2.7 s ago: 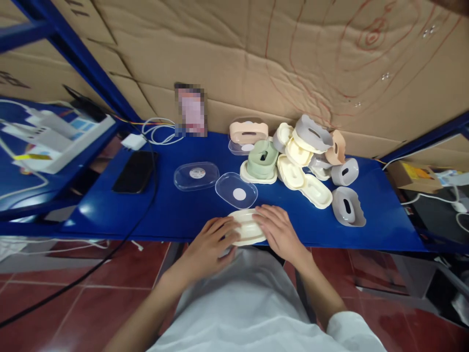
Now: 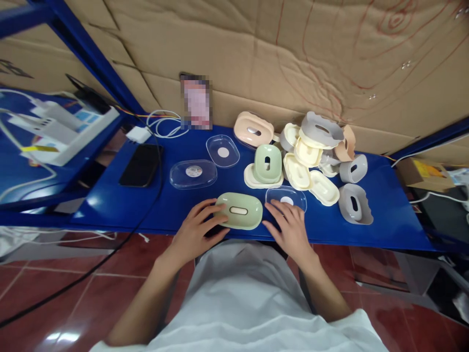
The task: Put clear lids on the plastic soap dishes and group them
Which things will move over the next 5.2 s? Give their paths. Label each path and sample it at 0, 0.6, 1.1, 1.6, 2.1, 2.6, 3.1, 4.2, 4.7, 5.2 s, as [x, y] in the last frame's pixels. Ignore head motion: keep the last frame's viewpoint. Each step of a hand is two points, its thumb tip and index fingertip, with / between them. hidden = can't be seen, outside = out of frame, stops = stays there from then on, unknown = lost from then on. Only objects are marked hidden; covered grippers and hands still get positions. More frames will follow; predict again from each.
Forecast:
green soap dish: [239, 210] [250, 215] [249, 213] [250, 212] [263, 207] [243, 203] [238, 206] [218, 176] stops
clear lid with sticker: [286, 200] [261, 209] [248, 210] [249, 209] [264, 204] [243, 200] [237, 203] [216, 173] stops
clear lid with sticker: [193, 173] [193, 173] [193, 173] [193, 173] [197, 182] [191, 189] [191, 189] [244, 221] [243, 208] [195, 211]
green soap dish: [267, 163] [267, 163] [267, 163] [267, 163] [267, 163] [267, 163] [267, 163] [267, 163] [267, 163] [270, 178]
cream soap dish base: [262, 180] [262, 180] [262, 180] [262, 180] [262, 180] [262, 180] [262, 180] [270, 193] [263, 207] [263, 207]
left hand: [223, 226]/[228, 221] [239, 230]/[242, 212] [238, 231]/[236, 209] [236, 229]/[237, 204] [206, 202]/[206, 188] [229, 223]/[237, 207] [227, 220]/[233, 207] [233, 238]/[245, 230] [236, 225]/[241, 214] [194, 232]/[196, 221]
right hand: [265, 222]/[262, 206] [283, 220]/[292, 200] [261, 231]/[258, 211] [261, 230]/[255, 213] [271, 226]/[269, 208] [275, 203]/[267, 184] [269, 210]/[267, 193] [274, 203]/[269, 194] [274, 223]/[268, 215] [267, 197]/[265, 188]

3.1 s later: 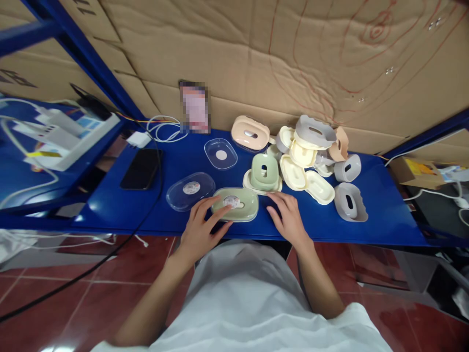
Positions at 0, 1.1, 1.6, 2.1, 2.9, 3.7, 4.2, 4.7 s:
green soap dish: [236, 205] [216, 177] stops
clear lid with sticker: [235, 202] [215, 174] stops
clear lid with sticker: [191, 191] [242, 220] [241, 208] [194, 212] [191, 207] [191, 207] [211, 210] [255, 202]
green soap dish: [265, 171] [265, 171] [265, 171] [264, 178] [265, 200] [266, 199] [255, 207] [258, 206]
cream soap dish base: [262, 187] [267, 193] [261, 206] [261, 207] [265, 215] [267, 214] hidden hidden
left hand: [226, 220]/[231, 207] [232, 238]/[243, 230] [235, 225]/[240, 214] [193, 233]/[196, 221] [250, 228]/[261, 213] [253, 220]/[260, 211] [209, 226]/[210, 211] [246, 223]/[256, 207]
right hand: [267, 209]/[265, 193] [272, 203]/[267, 195] [272, 222]/[266, 214] [264, 197]/[263, 189] [279, 221]/[272, 208] [279, 220]/[273, 210] [266, 225]/[267, 202] [268, 224]/[267, 202]

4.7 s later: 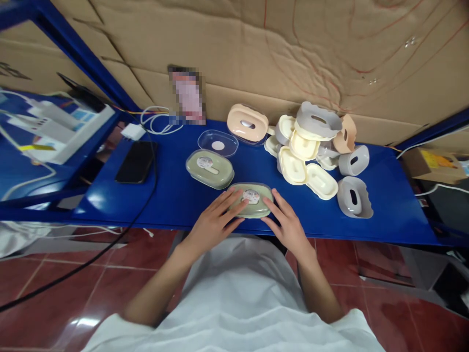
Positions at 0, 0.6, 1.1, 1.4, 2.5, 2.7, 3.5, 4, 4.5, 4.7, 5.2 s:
clear lid with sticker: [251, 198] [250, 200] [253, 203] [226, 212] [163, 177] stops
green soap dish: [251, 201] [250, 203] [253, 205] [226, 214] [164, 180] [168, 181] stops
peach soap dish: [248, 123] [248, 123] [248, 123] [248, 123] [248, 123] [248, 123] [254, 136] [280, 204] [266, 210] [270, 206] [270, 207]
clear lid with sticker: [218, 144] [218, 144] [218, 144] [218, 144] [239, 162] [238, 176] [227, 188] stops
cream soap dish base: [321, 181] [321, 181] [321, 181] [321, 181] [321, 181] [321, 181] [321, 181] [321, 181] [301, 201] [274, 223] hidden
left hand: [241, 218]/[251, 202] [239, 219]/[249, 205] [242, 221]/[251, 212] [217, 229]/[224, 221] [208, 194]/[211, 178] [231, 211]/[244, 196] [227, 208]/[237, 201] [242, 225]/[259, 216] [255, 226]/[263, 223] [259, 221]/[265, 218] [256, 226]/[266, 217]
right hand: [265, 219]/[263, 198] [267, 219]/[266, 203] [305, 206]/[323, 189] [326, 215]/[329, 203] [247, 184]/[241, 184] [272, 185]/[250, 172] [248, 162]/[251, 142] [296, 210]/[294, 194] [305, 221]/[299, 212] [291, 228]/[299, 209] [282, 225]/[279, 207]

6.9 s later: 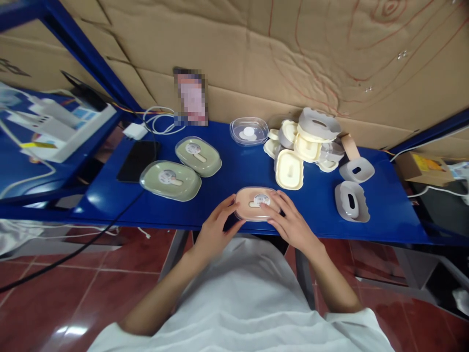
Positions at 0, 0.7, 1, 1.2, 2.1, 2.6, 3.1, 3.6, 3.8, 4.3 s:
clear lid with sticker: [169, 178] [172, 177] [174, 169] stops
green soap dish: [171, 181] [174, 180] [176, 173] stops
peach soap dish: [257, 204] [235, 179] [222, 165] [221, 160] stops
clear lid with sticker: [259, 201] [237, 177] [224, 161] [222, 156] stops
grey soap dish: [352, 201] [352, 201] [352, 201] [352, 201] [352, 201] [352, 201] [352, 201] [351, 202] [322, 207] [276, 205]
clear lid with sticker: [249, 130] [249, 130] [249, 130] [249, 130] [245, 138] [236, 193] [278, 196] [277, 198] [247, 190] [229, 191]
left hand: [241, 221]/[240, 206] [191, 197]/[190, 189] [195, 194]/[195, 178] [200, 196]/[199, 178] [230, 206]/[236, 192] [229, 214]/[229, 195] [253, 229]/[263, 210] [266, 224]/[274, 210] [240, 215]/[246, 203] [222, 208]/[225, 192]
right hand: [270, 220]/[259, 206] [240, 197]/[236, 179] [232, 181]/[224, 163] [234, 160]/[235, 140] [240, 149]/[243, 150] [243, 221]/[249, 210] [275, 216]/[261, 231] [337, 212]/[342, 207] [325, 229]/[322, 225] [304, 200]/[294, 193]

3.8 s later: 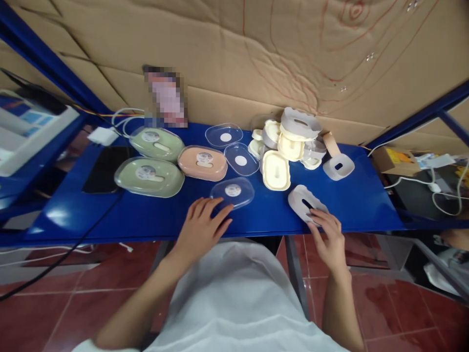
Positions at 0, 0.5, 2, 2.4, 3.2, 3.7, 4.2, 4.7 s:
grey soap dish: [307, 204] [261, 207] [257, 198] [254, 199] [246, 201] [247, 202] [238, 205] [234, 206]
cream soap dish base: [276, 170] [276, 170] [256, 217] hidden hidden hidden hidden hidden
clear lid with sticker: [232, 193] [214, 196] [202, 191] [205, 191] [245, 197] [247, 198] [239, 201] [234, 202]
left hand: [227, 219]/[232, 206] [207, 214]/[209, 197] [241, 214]/[250, 209] [219, 213]/[225, 196] [251, 218]/[262, 206] [237, 219]/[248, 200] [229, 222]/[238, 206] [225, 224]/[233, 208]
right hand: [311, 226]/[308, 221] [289, 199]/[279, 193] [263, 224]/[259, 209] [262, 219]/[252, 210] [255, 218]/[259, 193] [258, 218]/[261, 195] [255, 222]/[248, 204] [251, 222]/[242, 205]

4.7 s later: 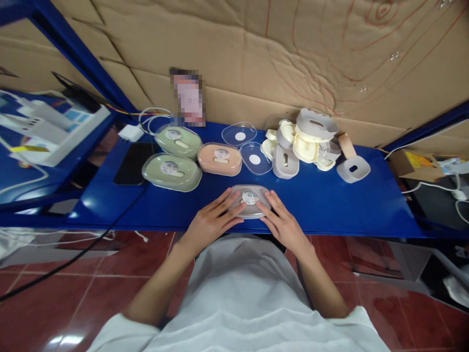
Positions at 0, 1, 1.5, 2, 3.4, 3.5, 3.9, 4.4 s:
grey soap dish: [249, 202] [215, 190] stops
clear lid with sticker: [249, 198] [215, 186] stops
grey soap dish: [286, 160] [273, 209] [262, 205] [264, 204] [263, 211] stops
cream soap dish base: [306, 149] [312, 178] [301, 187] [297, 203] hidden hidden hidden hidden
clear lid with sticker: [255, 158] [255, 158] [255, 158] [255, 158] [254, 153] [269, 153] [269, 207] [266, 209]
left hand: [240, 219]/[249, 205] [259, 226]/[269, 217] [250, 224]/[258, 215] [249, 225]/[258, 215] [254, 228]/[257, 219] [253, 227]/[256, 218] [255, 229]/[261, 205] [254, 227]/[258, 205]
right hand: [264, 219]/[257, 202] [302, 211]/[295, 198] [299, 202]/[302, 190] [311, 193]/[308, 184] [259, 164]/[256, 163] [290, 169]/[285, 157] [302, 204]/[293, 194] [273, 231]/[267, 210]

